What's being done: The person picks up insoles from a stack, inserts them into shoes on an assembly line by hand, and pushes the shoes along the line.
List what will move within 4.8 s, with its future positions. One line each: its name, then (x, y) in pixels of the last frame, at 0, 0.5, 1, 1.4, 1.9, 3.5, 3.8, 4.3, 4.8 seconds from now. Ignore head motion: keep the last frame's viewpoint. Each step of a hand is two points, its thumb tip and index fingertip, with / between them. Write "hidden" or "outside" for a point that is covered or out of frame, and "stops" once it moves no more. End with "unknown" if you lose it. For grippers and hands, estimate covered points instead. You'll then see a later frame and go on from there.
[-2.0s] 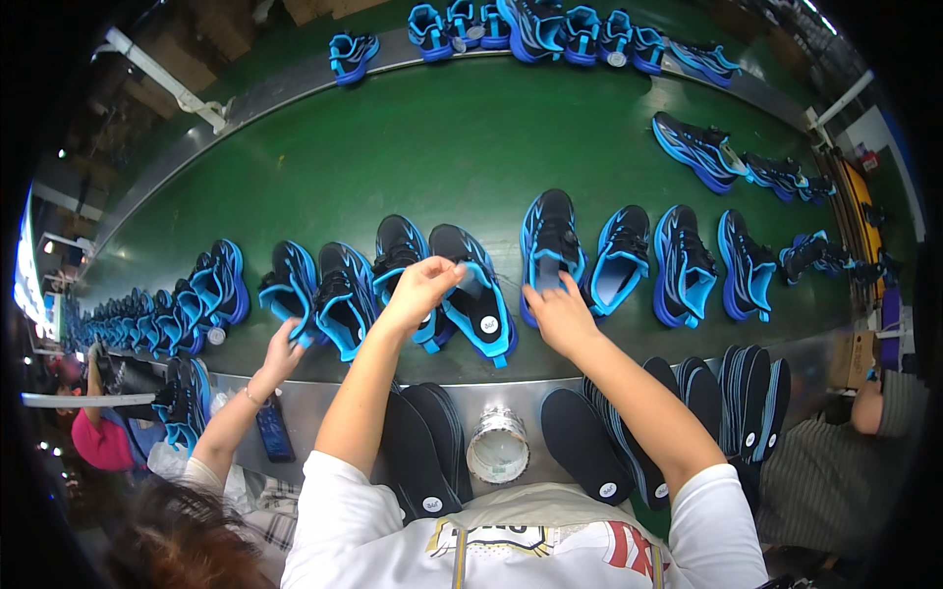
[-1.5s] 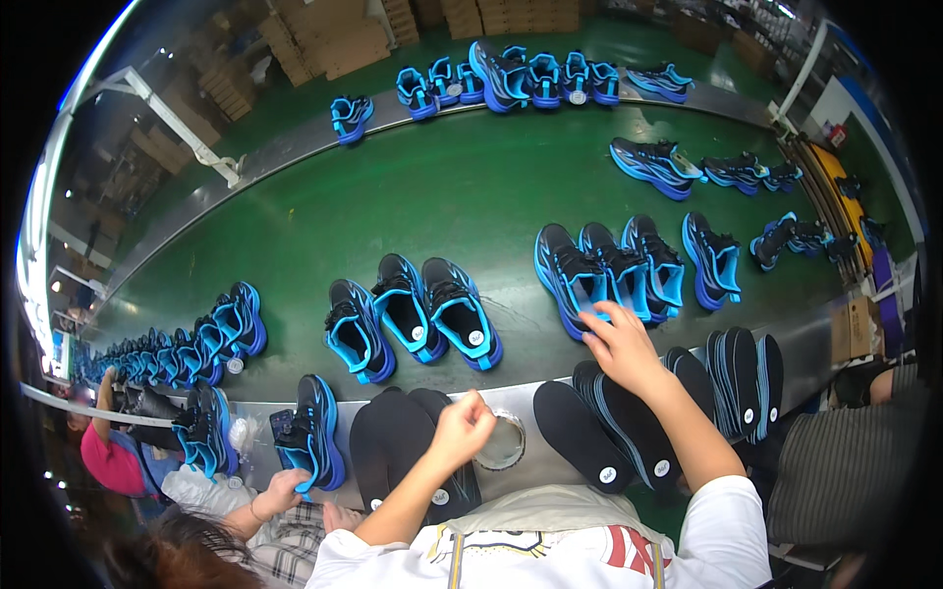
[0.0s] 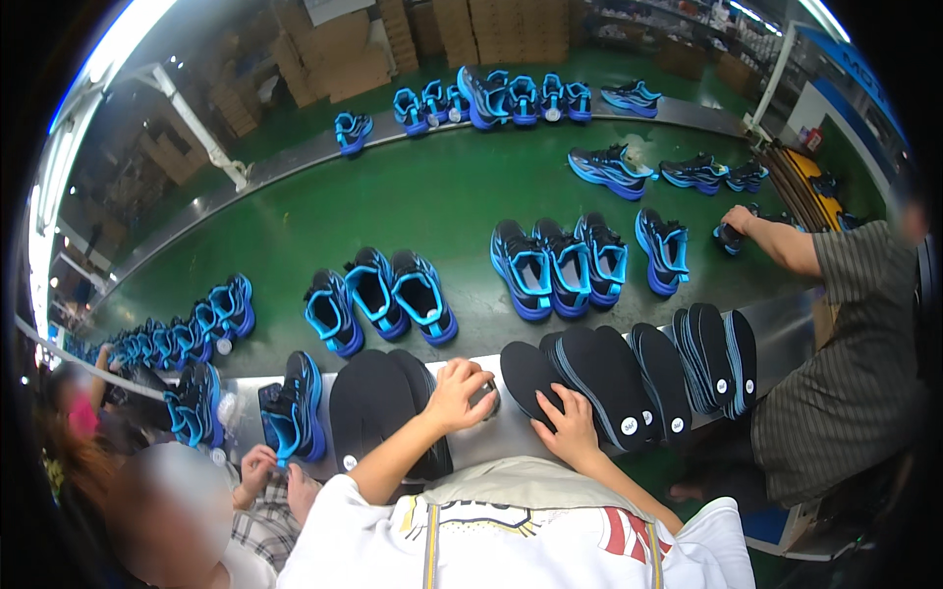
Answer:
black insole with blue underside: (603, 384) (603, 384) (617, 319) (566, 279) (533, 288) (538, 298) (536, 290) (533, 280) (533, 280)
black insole with blue underside: hidden hidden hidden hidden hidden hidden hidden (656, 345) (673, 361)
left hand: (491, 395)/(491, 378) (497, 378)/(488, 338) (518, 390)/(500, 368) (532, 253)/(518, 230) (514, 246)/(510, 254) (515, 246)/(509, 239) (530, 266)/(522, 248) (515, 269)/(515, 260) (526, 237)/(525, 222)
right hand: (539, 423)/(541, 397) (554, 433)/(568, 397) (631, 350)/(635, 341) (589, 290)/(591, 288) (546, 305)/(548, 303) (539, 311)/(540, 309) (532, 317)/(549, 324) (581, 351)/(574, 324) (685, 408)/(694, 377)

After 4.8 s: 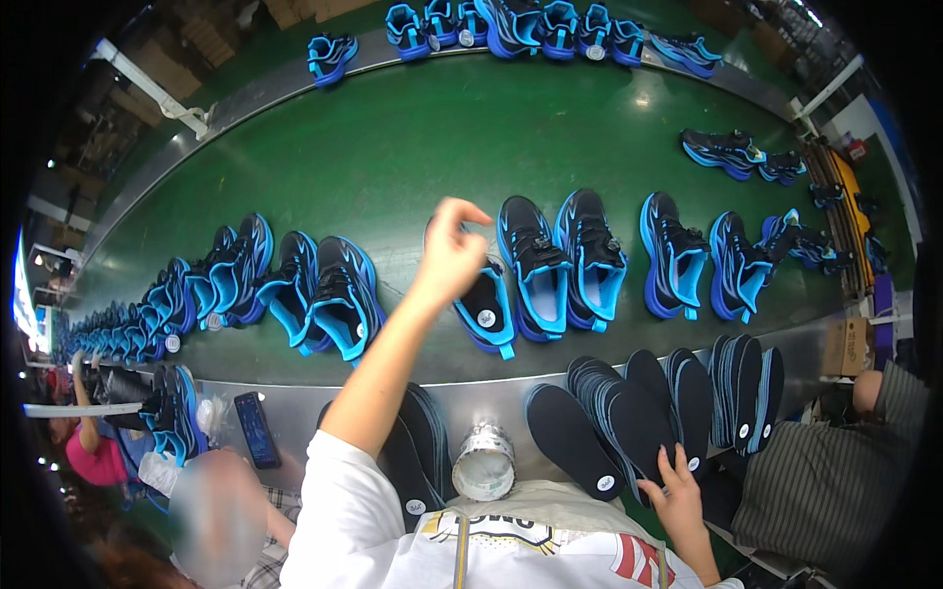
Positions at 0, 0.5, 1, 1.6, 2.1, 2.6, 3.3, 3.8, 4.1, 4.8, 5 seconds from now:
black and blue sneaker: (533, 268) (538, 285) (530, 281) (530, 281) (534, 287) (533, 285) (529, 294) stops
black and blue sneaker: (591, 259) (591, 259) (591, 259) (591, 259) (591, 259) (591, 259) (591, 259) (591, 259) (591, 259) (614, 268) (608, 266)
black insole with blue underside: (644, 431) (597, 333) (545, 298) (544, 295) (544, 301) stops
black insole with blue underside: hidden hidden hidden hidden hidden hidden (661, 426) (661, 426) (661, 426) (634, 292) (610, 285)
left hand: (477, 247)/(476, 224) (554, 243)/(528, 247) (537, 234)/(516, 256) (536, 239)/(518, 258) (537, 248)/(518, 260) (536, 277)/(533, 248) (515, 275)/(512, 260) (493, 234)/(490, 240) (552, 235)/(547, 223) (620, 257)/(608, 237) (619, 263)/(614, 235)
right hand: (644, 482)/(664, 449) (582, 324)/(586, 326) (548, 324)/(560, 307) (537, 299)/(541, 298) (552, 321)/(551, 314) (535, 353)/(562, 347) (573, 390)/(569, 354) (621, 481)/(639, 452) (626, 476)/(647, 443) (680, 317)/(682, 315) (647, 304)/(648, 303)

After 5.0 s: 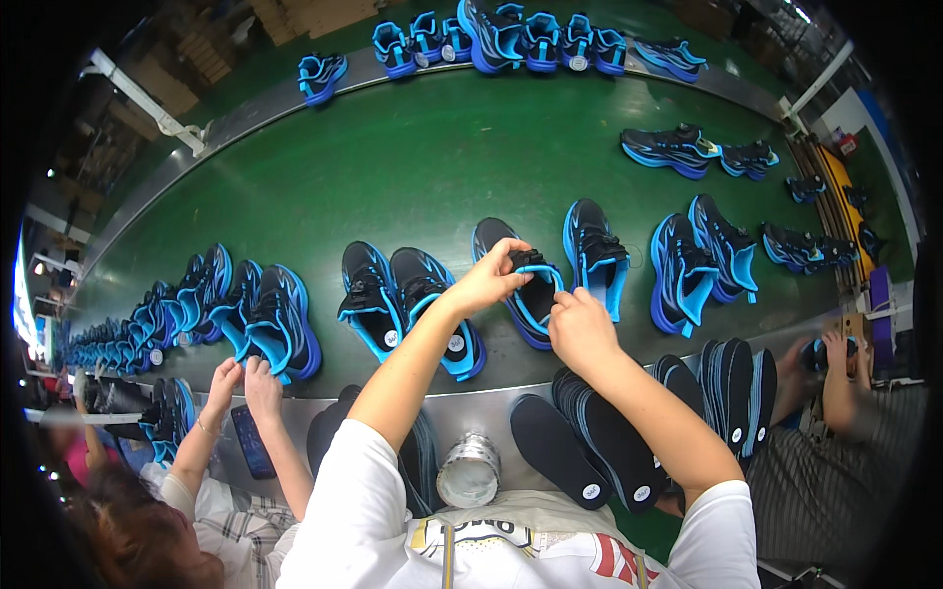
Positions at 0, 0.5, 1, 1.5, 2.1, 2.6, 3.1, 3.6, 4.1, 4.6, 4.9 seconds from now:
black and blue sneaker: (595, 259) (595, 259) (595, 259) (595, 259) (595, 259) (595, 259) (595, 259) (595, 259) (595, 259) (605, 275) (605, 283)
black insole with blue underside: (538, 299) (540, 296) (545, 297) (541, 294) (537, 294) (538, 296) (542, 295) (561, 302) stops
black insole with blue underside: hidden hidden hidden hidden hidden hidden hidden (678, 410) (673, 423) (724, 349) (630, 310)
left hand: (529, 278)/(528, 249) (530, 302)/(530, 253) (542, 304)/(537, 258) (533, 253)/(520, 260) (524, 270)/(523, 252) (532, 274)/(518, 250) (525, 271)/(517, 260) (529, 305)/(528, 304) (561, 255)/(538, 269) (605, 240)/(587, 236) (605, 246)/(587, 261)
right hand: (557, 320)/(560, 319) (536, 307)/(540, 303) (550, 334)/(563, 313) (556, 321)/(560, 320) (543, 306)/(542, 302) (554, 316)/(547, 304) (542, 332)/(552, 325) (577, 381)/(572, 360) (667, 462)/(682, 424) (729, 367)/(725, 364) (634, 312)/(635, 314)

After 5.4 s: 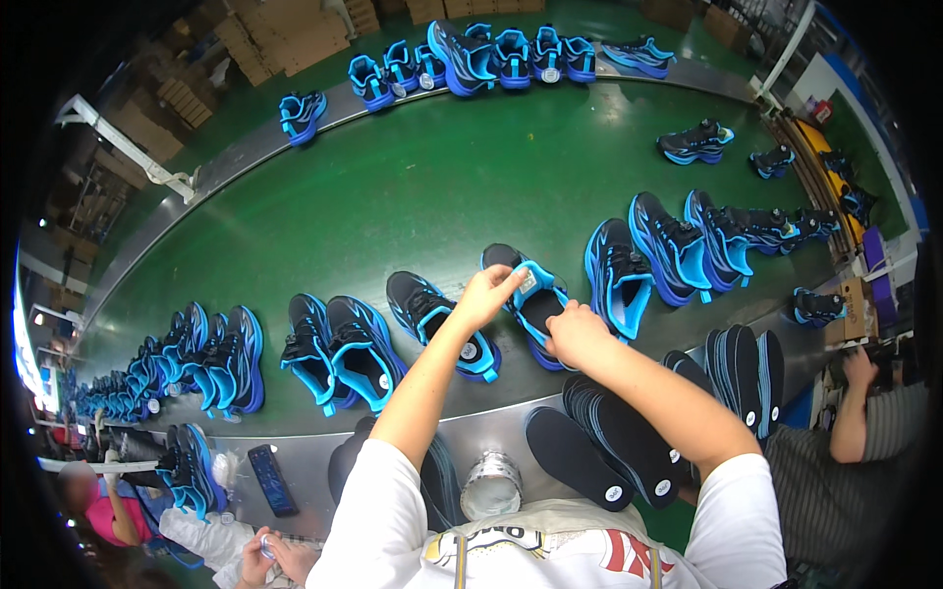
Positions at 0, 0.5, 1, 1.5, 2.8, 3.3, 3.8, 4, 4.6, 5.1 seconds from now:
black insole with blue underside: hidden hidden hidden hidden (685, 402) (685, 402) (700, 338) (693, 307) (655, 304) (620, 298)
left hand: (520, 268)/(513, 284) (517, 274)/(506, 295) (517, 277)/(509, 294) (525, 292)/(514, 273) (523, 291)/(502, 285) (505, 283)/(499, 285) (601, 281)/(577, 273) (630, 283)/(621, 248) (617, 252)/(601, 276) (620, 252)/(606, 274)
right hand: (552, 343)/(562, 331) (540, 319)/(543, 315) (547, 336)/(549, 331) (538, 360)/(554, 341) (618, 491)/(631, 459) (637, 487)/(653, 453) (736, 370)/(738, 370) (728, 340)/(732, 341) (697, 318)/(700, 316) (643, 306)/(645, 306)

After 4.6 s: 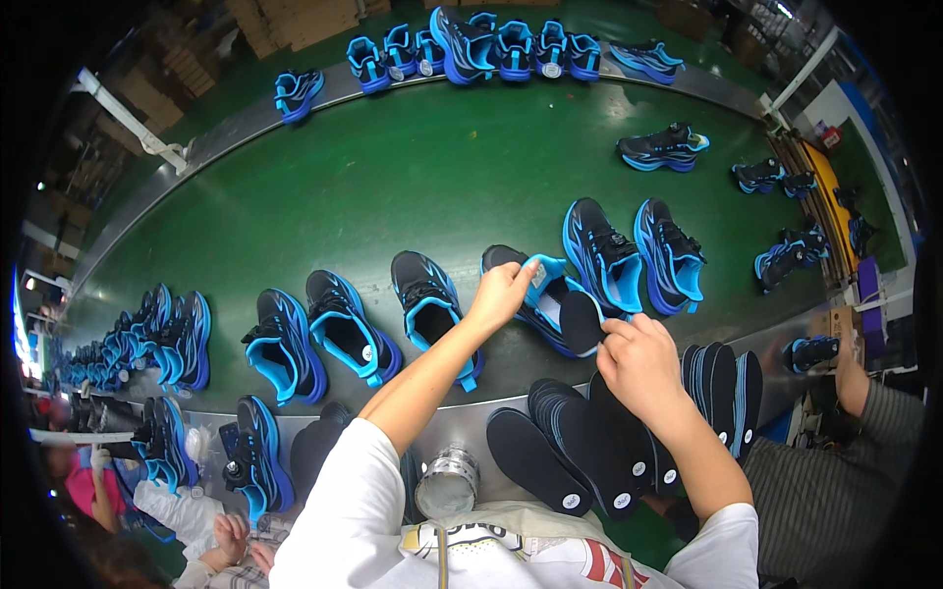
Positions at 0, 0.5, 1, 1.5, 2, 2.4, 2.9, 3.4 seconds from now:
black insole with blue underside: (579, 321) (552, 308) (555, 311) (550, 312) (538, 315) (544, 312) (546, 309) (549, 306)
left hand: (535, 261)/(520, 286) (539, 262)/(525, 284) (541, 264)/(533, 274) (536, 267)/(527, 286) (532, 273)/(519, 289) (553, 264)/(539, 285) (557, 285)/(544, 270) (541, 273)/(527, 267)
right hand: (606, 350)/(611, 347) (562, 323)/(566, 323) (573, 346)/(580, 331) (550, 328)/(554, 325) (545, 335)/(543, 330) (566, 346)/(556, 333) (524, 306)/(521, 290) (552, 340)/(549, 328)

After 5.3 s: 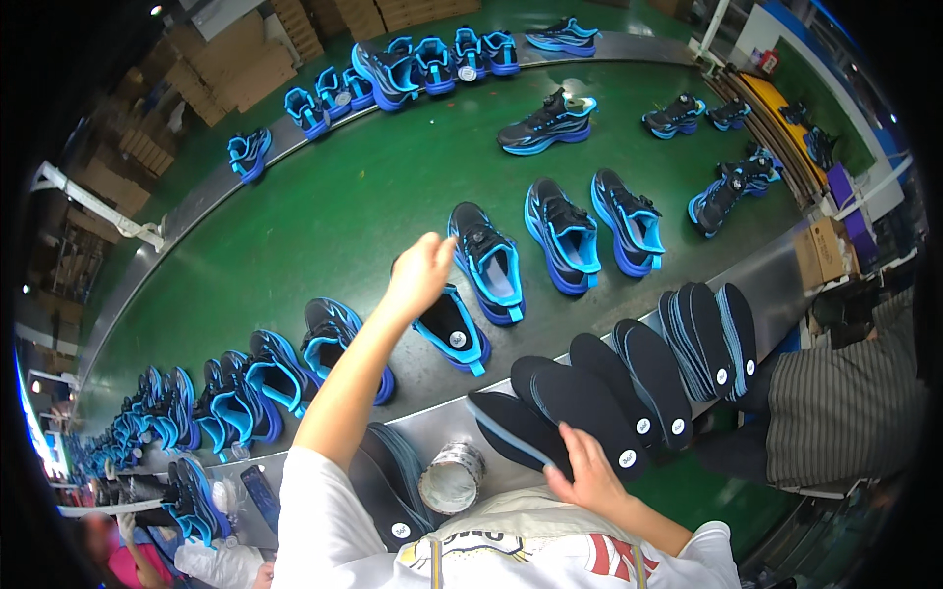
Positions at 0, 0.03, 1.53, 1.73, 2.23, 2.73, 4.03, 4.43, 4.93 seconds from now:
black and blue sneaker: (486, 262) (486, 262) (508, 284) (505, 282) (510, 286) (505, 288) (492, 281) stops
black insole with blue underside: (523, 427) (530, 417) (530, 290) (526, 285) (531, 290) hidden (505, 293) (503, 295) (497, 290)
left hand: (462, 250)/(441, 258) (473, 250)/(448, 255) (506, 249)/(492, 270) (502, 248)/(489, 269) (504, 253)/(489, 271) (518, 272)/(499, 268) (489, 275)/(479, 261) (490, 272)/(483, 268) (461, 295)/(467, 306)
right hand: (549, 469)/(564, 436) (555, 463)/(568, 429) (523, 304)/(526, 303) (520, 301)/(524, 299) (542, 312)/(541, 305) (503, 310)/(501, 303) (522, 338)/(499, 301) (496, 380)/(469, 330) (488, 378)/(469, 329)

